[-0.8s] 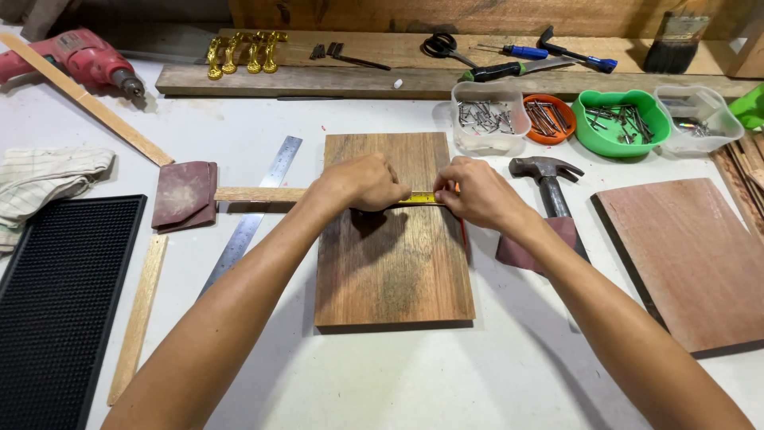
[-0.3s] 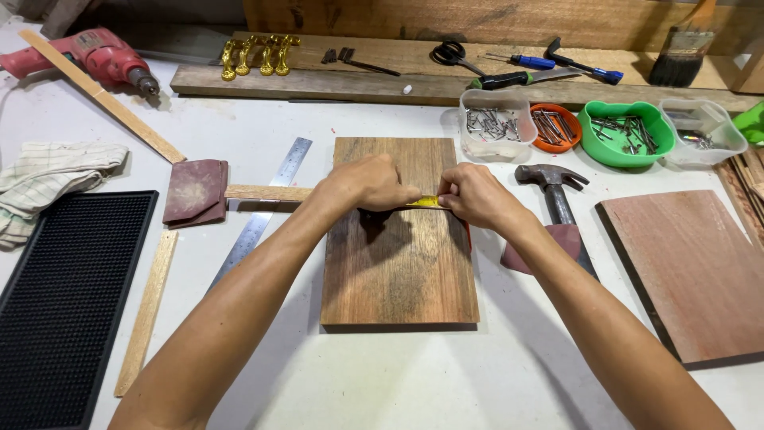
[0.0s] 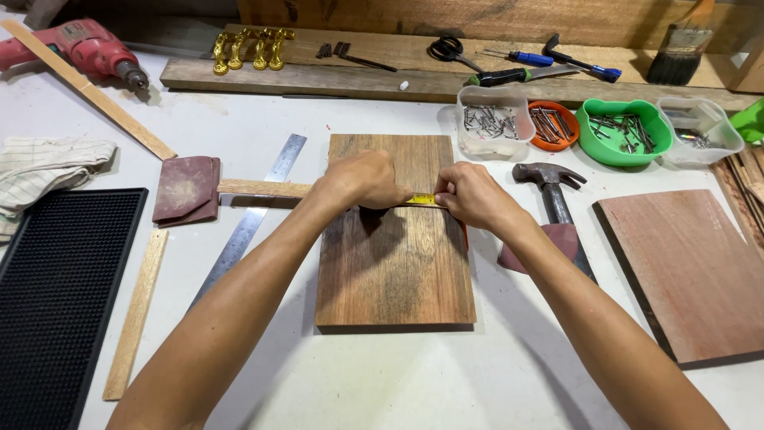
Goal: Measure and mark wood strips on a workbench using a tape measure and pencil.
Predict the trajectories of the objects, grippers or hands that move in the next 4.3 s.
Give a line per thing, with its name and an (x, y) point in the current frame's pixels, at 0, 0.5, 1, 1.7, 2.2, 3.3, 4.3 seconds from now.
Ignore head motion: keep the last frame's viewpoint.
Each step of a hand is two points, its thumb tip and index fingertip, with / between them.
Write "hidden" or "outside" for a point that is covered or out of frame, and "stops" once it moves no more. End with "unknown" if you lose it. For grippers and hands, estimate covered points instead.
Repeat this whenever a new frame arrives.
black and green tape measure with yellow blade: (375, 201) (371, 197) (379, 193) (378, 194) (374, 198) (373, 194) (363, 190)
orange pencil: (466, 236) (466, 236) (466, 236) (466, 236) (466, 236) (481, 239) (509, 176)
thin light wood strip: (334, 193) (332, 197) (334, 203) (337, 204) (350, 214) (356, 209) (347, 211)
left hand: (407, 199)/(377, 201) (400, 191)/(377, 200) (416, 194)/(392, 191) (404, 211)/(376, 177) (463, 229)/(455, 228) (457, 248)/(446, 247) (429, 215)/(425, 211)
right hand: (437, 198)/(442, 195) (438, 200)/(442, 199) (442, 203)/(444, 199) (443, 201)/(444, 196) (485, 239)/(486, 230) (497, 261)/(491, 241) (489, 203)/(489, 196)

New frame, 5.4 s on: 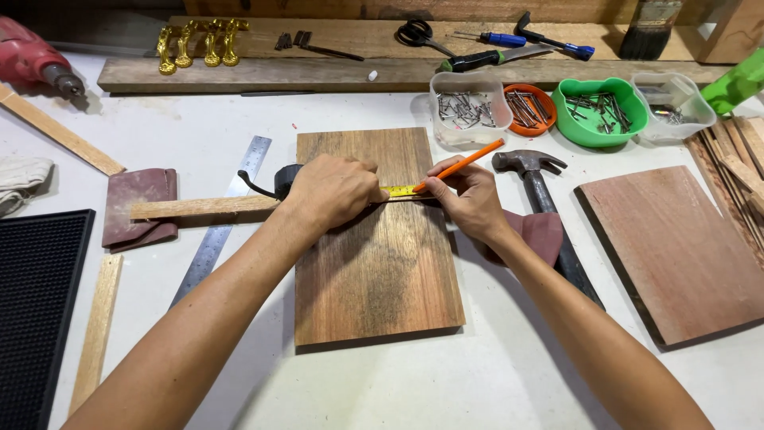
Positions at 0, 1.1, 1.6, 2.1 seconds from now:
black and green tape measure with yellow blade: (292, 182) (293, 183) (313, 183) (314, 195)
orange pencil: (460, 165) (450, 167) (442, 153) (429, 185)
left hand: (384, 201)/(358, 200) (385, 204)/(357, 198) (334, 206)/(319, 180) (324, 210)/(336, 188)
right hand: (428, 182)/(428, 176) (413, 178)/(418, 174) (409, 167)/(410, 163) (407, 202)/(403, 176)

